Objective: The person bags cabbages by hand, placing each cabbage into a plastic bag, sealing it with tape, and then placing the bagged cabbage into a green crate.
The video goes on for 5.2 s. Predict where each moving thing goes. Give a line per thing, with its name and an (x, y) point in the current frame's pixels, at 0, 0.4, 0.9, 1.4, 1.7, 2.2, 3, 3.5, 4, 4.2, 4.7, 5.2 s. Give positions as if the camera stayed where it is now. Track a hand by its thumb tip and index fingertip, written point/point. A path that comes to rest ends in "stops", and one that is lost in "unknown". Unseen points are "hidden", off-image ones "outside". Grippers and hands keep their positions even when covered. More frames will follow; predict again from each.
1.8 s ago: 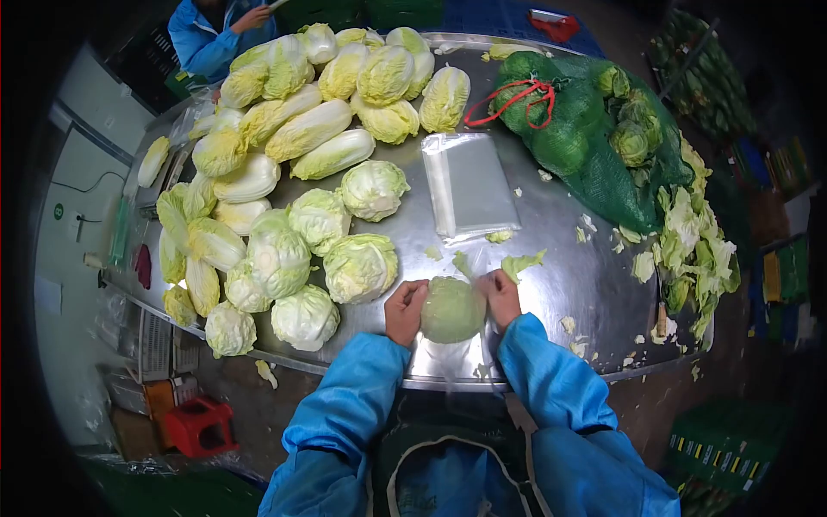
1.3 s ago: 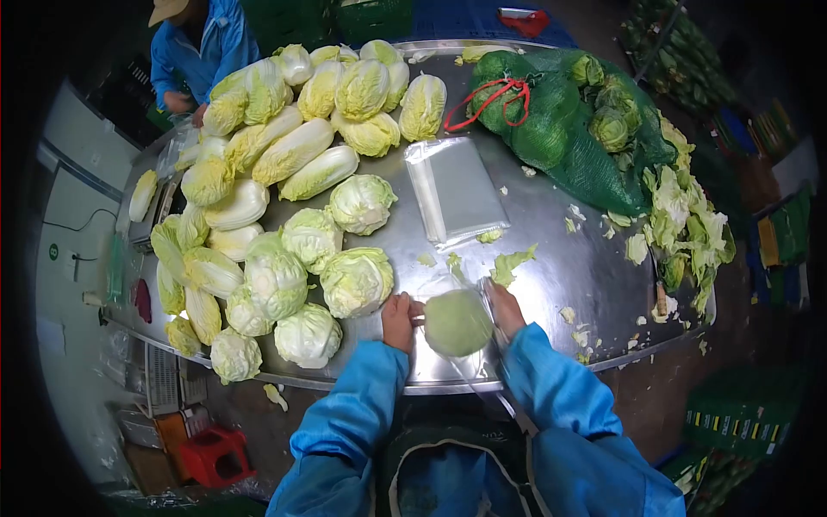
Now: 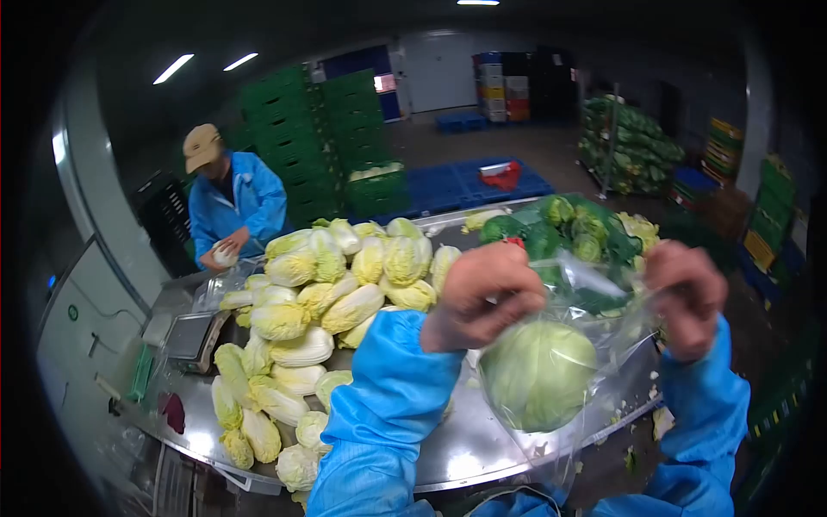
small round green cabbage: (538, 375) (523, 381) (523, 398) (507, 394) (507, 394) (504, 389) (523, 431) stops
clear plastic bag: (556, 355) (538, 355) (528, 409) (514, 410) (513, 412) (511, 399) (535, 371) (530, 459) (522, 482) (521, 489) (517, 485) (518, 480)
left hand: (540, 302)/(534, 297) (531, 308)/(529, 303) (518, 381)/(521, 362) (482, 400)/(508, 421) (496, 404)/(507, 417) (480, 411)/(487, 421) (495, 374)/(499, 375) (484, 482)/(485, 475) (467, 509)/(469, 511) (471, 509)/(473, 511) (467, 508)/(470, 507) (464, 509)/(467, 508)
right hand: (648, 299)/(655, 292) (595, 352)/(601, 343) (555, 451)/(557, 442) (536, 373)/(543, 359) (518, 417)/(521, 408) (507, 369)/(525, 348) (587, 336)/(591, 336) (582, 487)/(584, 482) (576, 509)/(579, 510) (570, 508)/(576, 502) outside outside

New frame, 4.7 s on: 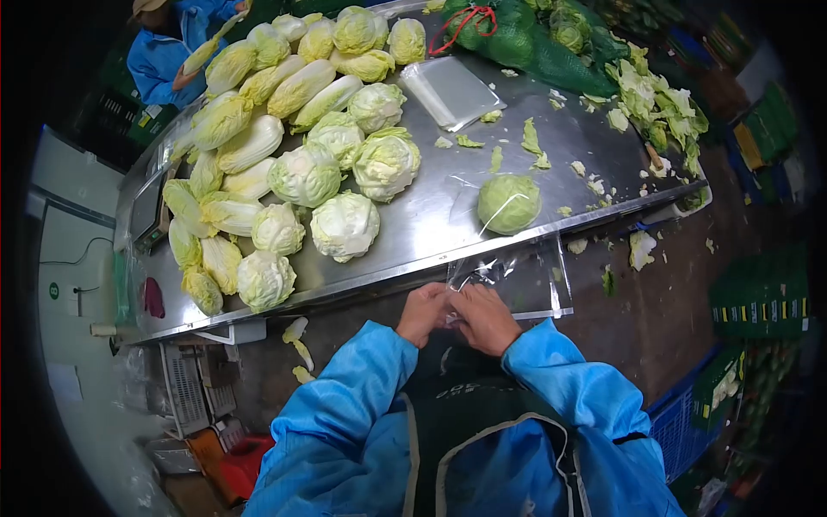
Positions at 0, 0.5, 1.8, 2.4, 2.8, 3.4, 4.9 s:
small round green cabbage: (509, 203) (509, 203) (503, 199) (484, 230) (490, 234) (457, 207) (559, 481)
clear plastic bag: (509, 256) (508, 253) (525, 167) (485, 205) (507, 208) (491, 201) (578, 501)
left hand: (451, 291)/(454, 291) (448, 293)/(452, 293) (459, 119)/(458, 123) (434, 199)/(437, 209) (508, 191)/(518, 180) (490, 167)/(504, 178) (607, 507)/(615, 497)
right hand: (461, 322)/(459, 308) (570, 389)/(563, 378) (589, 151)/(566, 153) (545, 199)/(531, 219) (543, 209)/(534, 220) (519, 176)/(516, 168) (569, 511)/(557, 493)

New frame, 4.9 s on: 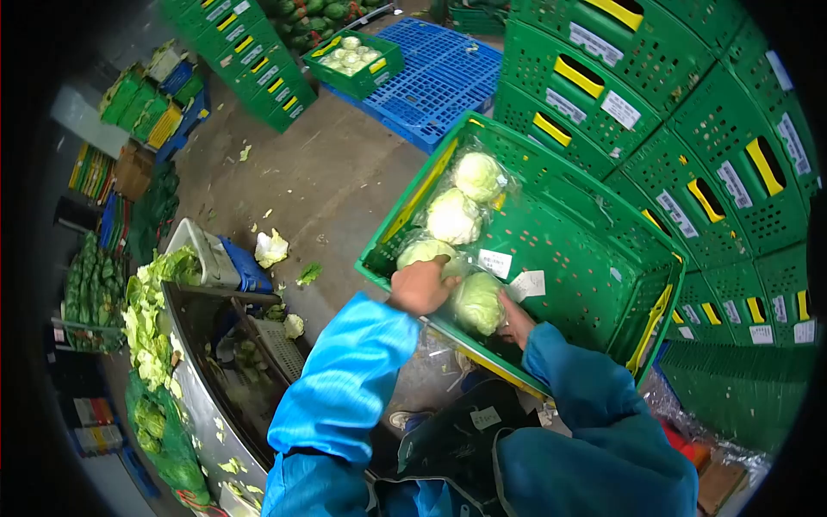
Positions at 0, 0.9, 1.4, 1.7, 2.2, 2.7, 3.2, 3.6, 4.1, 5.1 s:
clear plastic bag: hidden outside outside (192, 505) outside outside outside outside outside hidden
left hand: (455, 278)/(443, 260) outside outside outside outside outside outside outside outside outside
right hand: (502, 291)/(493, 302) outside/(246, 515) (217, 495)/(220, 493) (173, 475)/(175, 475) outside outside outside outside outside outside

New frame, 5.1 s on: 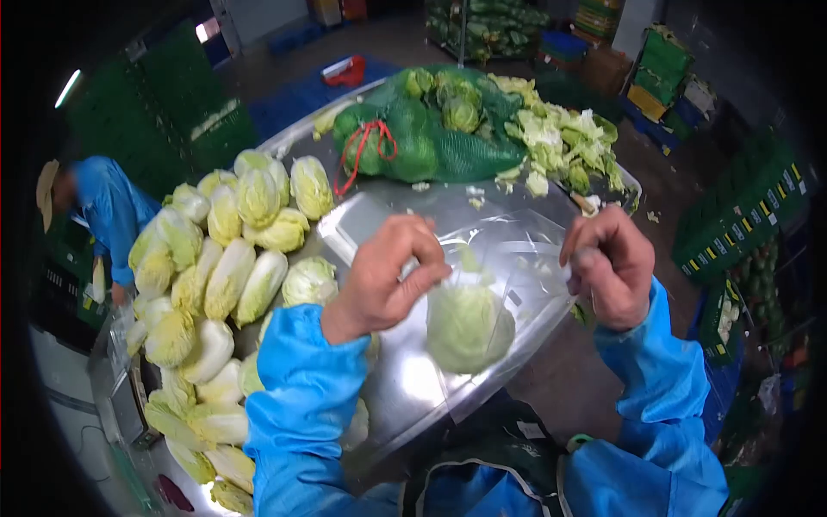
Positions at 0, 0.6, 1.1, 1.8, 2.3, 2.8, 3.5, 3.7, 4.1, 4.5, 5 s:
large pale green cabbage: (468, 327) (463, 346) stops
clear plastic bag: (485, 310) (474, 373) (494, 391) (479, 397) (487, 401) (486, 405) (477, 410) (481, 411) (477, 403) (481, 398) (465, 379)
left hand: (448, 271)/(433, 262) (416, 394)/(424, 394) (475, 428)/(480, 441) (439, 420)/(437, 431) (431, 424)/(441, 436) (442, 447)/(434, 452) (438, 450)/(440, 456) (438, 447)/(437, 451) (422, 450)/(419, 446) (442, 427)/(440, 423) (419, 423)/(417, 423)
right hand: (574, 263)/(574, 255) (516, 427)/(518, 418) (545, 431)/(551, 414) (558, 435)/(554, 425) (546, 416)/(556, 393) (561, 416)/(564, 414) (455, 470)/(448, 464) (474, 502)/(475, 494) (595, 437)/(596, 433) (520, 373)/(523, 382) (528, 399)/(513, 391)

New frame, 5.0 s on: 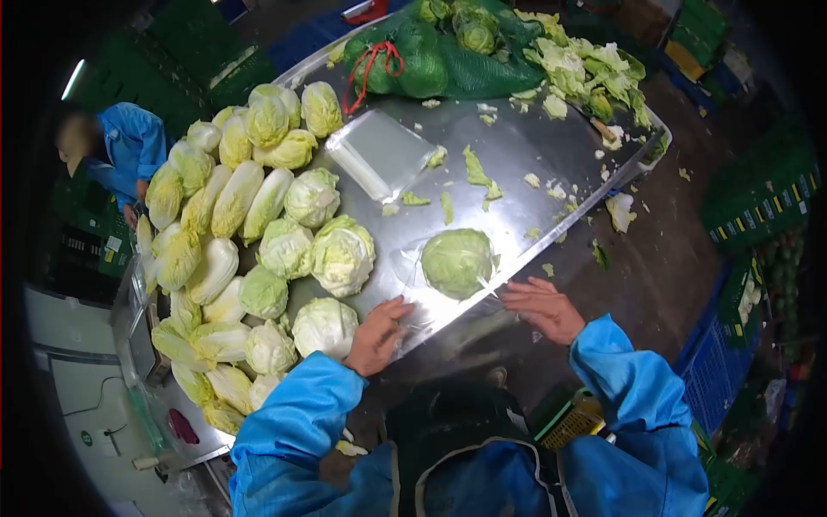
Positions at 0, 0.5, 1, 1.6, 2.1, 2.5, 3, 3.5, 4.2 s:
large pale green cabbage: (457, 262) (453, 231) (455, 267) (458, 264) (445, 266) (538, 266) (672, 484) (629, 478) hidden
clear plastic bag: (452, 287) (451, 232) (446, 265) (456, 258) (446, 256) (561, 270) (686, 494) (641, 485) hidden
left hand: (400, 334)/(397, 334) (385, 236)/(388, 243) (398, 284)/(400, 290) (455, 223)/(457, 220) (426, 217)/(441, 215) (551, 207)/(563, 222) (696, 495)/(705, 471) (650, 482)/(654, 468) (619, 389)/(621, 374)
right hand: (523, 320)/(505, 307) (527, 203)/(514, 228) (499, 240)/(494, 267) (513, 252)/(501, 270) (467, 226)/(459, 217) (607, 273)/(578, 254) outside/(688, 492) (649, 500)/(635, 490) (716, 419)/(714, 410)

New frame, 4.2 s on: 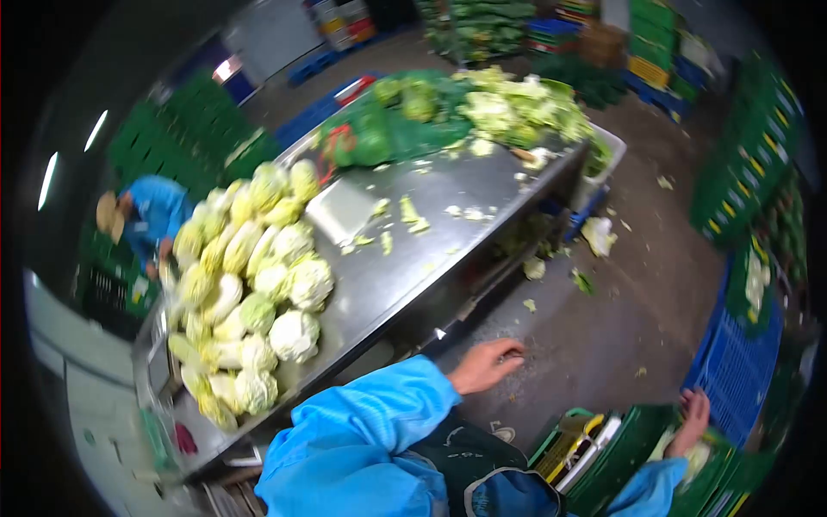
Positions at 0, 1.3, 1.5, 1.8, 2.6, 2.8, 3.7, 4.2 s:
large yellow-green round cabbage: (308, 282) (308, 282) (308, 282) (308, 282) (308, 282) (308, 282) (314, 279) (335, 283)
clear plastic bag: (341, 211) (327, 160) (363, 127) (301, 139) (262, 227) (253, 241) (273, 255) (293, 258)
left hand: (520, 362)/(523, 348) (355, 210)/(342, 198) (364, 226)/(351, 218) (350, 193)/(348, 176) (311, 264)/(305, 266) (311, 266)/(312, 266) (289, 284)/(291, 282) (304, 285)/(306, 283)
right hand: (698, 397)/(697, 389) (374, 157)/(375, 161) (406, 114)/(405, 119) (353, 175)/(360, 182) (310, 252)/(311, 254) (303, 260)/(304, 261) (326, 246)/(326, 246) (345, 246)/(345, 245)

